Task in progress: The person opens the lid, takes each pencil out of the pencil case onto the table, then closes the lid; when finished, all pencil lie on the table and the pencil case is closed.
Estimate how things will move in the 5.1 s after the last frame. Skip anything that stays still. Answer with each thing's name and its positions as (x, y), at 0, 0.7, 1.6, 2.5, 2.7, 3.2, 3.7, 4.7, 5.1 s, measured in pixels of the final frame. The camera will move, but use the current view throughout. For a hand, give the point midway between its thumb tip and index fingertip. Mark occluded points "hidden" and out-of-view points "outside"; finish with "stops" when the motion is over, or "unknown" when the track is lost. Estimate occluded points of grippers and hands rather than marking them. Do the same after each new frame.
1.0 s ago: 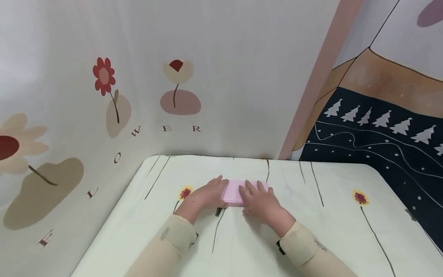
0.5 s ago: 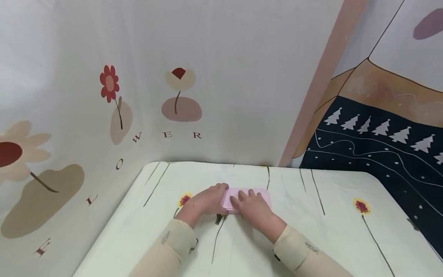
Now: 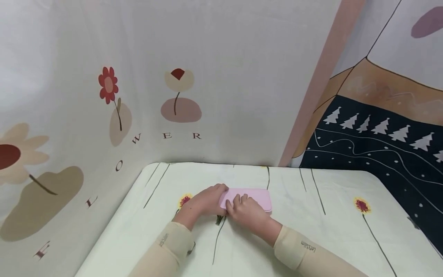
pink pencil case with hinged lid: (246, 201) (245, 200) (241, 197) (242, 194) stops
right hand: (227, 204) (225, 204) (235, 183) (236, 173) (236, 173) (236, 172) (230, 194) stops

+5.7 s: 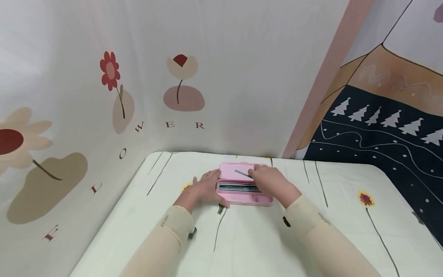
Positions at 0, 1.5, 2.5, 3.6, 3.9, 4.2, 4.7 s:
gray-green pencil: (259, 179) (286, 200) (282, 191) stops
dark navy pencil: hidden hidden hidden (236, 185) (237, 184) (241, 182) (269, 183)
right hand: (247, 179) (274, 187) (233, 186) (235, 187) (231, 187) (232, 186) (258, 180)

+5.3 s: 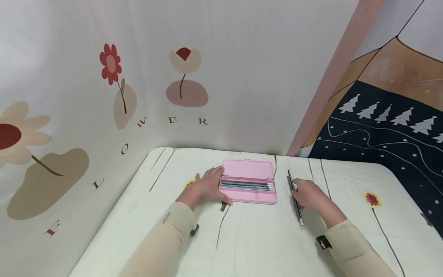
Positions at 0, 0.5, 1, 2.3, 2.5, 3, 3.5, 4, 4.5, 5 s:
black pencil: hidden hidden hidden hidden hidden (243, 184) (246, 184) (251, 184) (277, 187) (299, 198)
right hand: (288, 187) (289, 192) (288, 195) (239, 187) (239, 188) (239, 190) (240, 188) (245, 185) (269, 186) (291, 192)

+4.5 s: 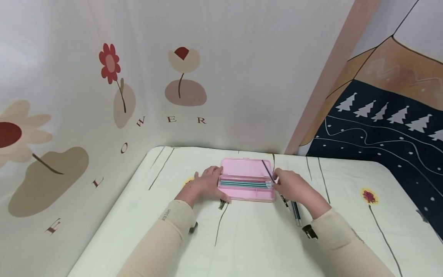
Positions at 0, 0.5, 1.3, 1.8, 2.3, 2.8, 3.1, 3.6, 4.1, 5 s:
black pencil: (276, 185) (299, 195) (301, 200) (301, 200) (294, 189) stops
light gray-blue pencil: hidden hidden hidden hidden hidden hidden hidden hidden (244, 182) (257, 179)
right hand: (267, 185) (289, 190) (290, 192) (290, 193) (270, 186) (246, 186) (239, 188) (239, 188) (240, 189) (249, 180)

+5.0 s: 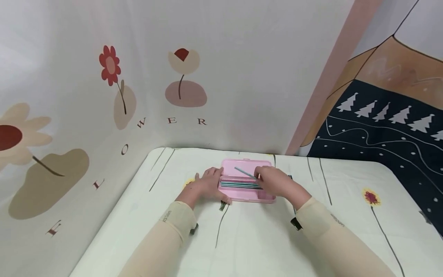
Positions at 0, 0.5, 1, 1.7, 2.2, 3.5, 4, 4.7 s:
light gray-blue pencil: (258, 180) (286, 185) (298, 198) (299, 201) (294, 196) stops
red-pink pencil: hidden hidden hidden hidden hidden (244, 180) (244, 182) (255, 181)
right hand: (250, 181) (280, 183) (293, 188) (293, 193) (291, 191) (238, 185) (237, 184) (249, 184)

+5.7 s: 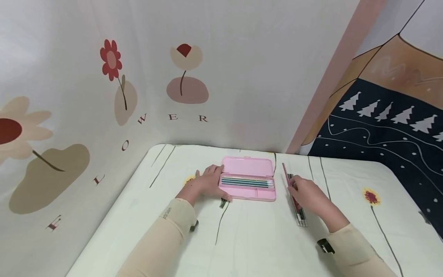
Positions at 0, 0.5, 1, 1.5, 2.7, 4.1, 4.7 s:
red-pink pencil: (292, 191) (302, 197) (303, 200) (302, 200) (299, 191) (299, 191) hidden
teal pencil: hidden hidden hidden hidden hidden (245, 181) (264, 183)
right hand: (283, 189) (295, 194) (295, 195) (294, 193) (237, 188) (239, 183) (256, 184)

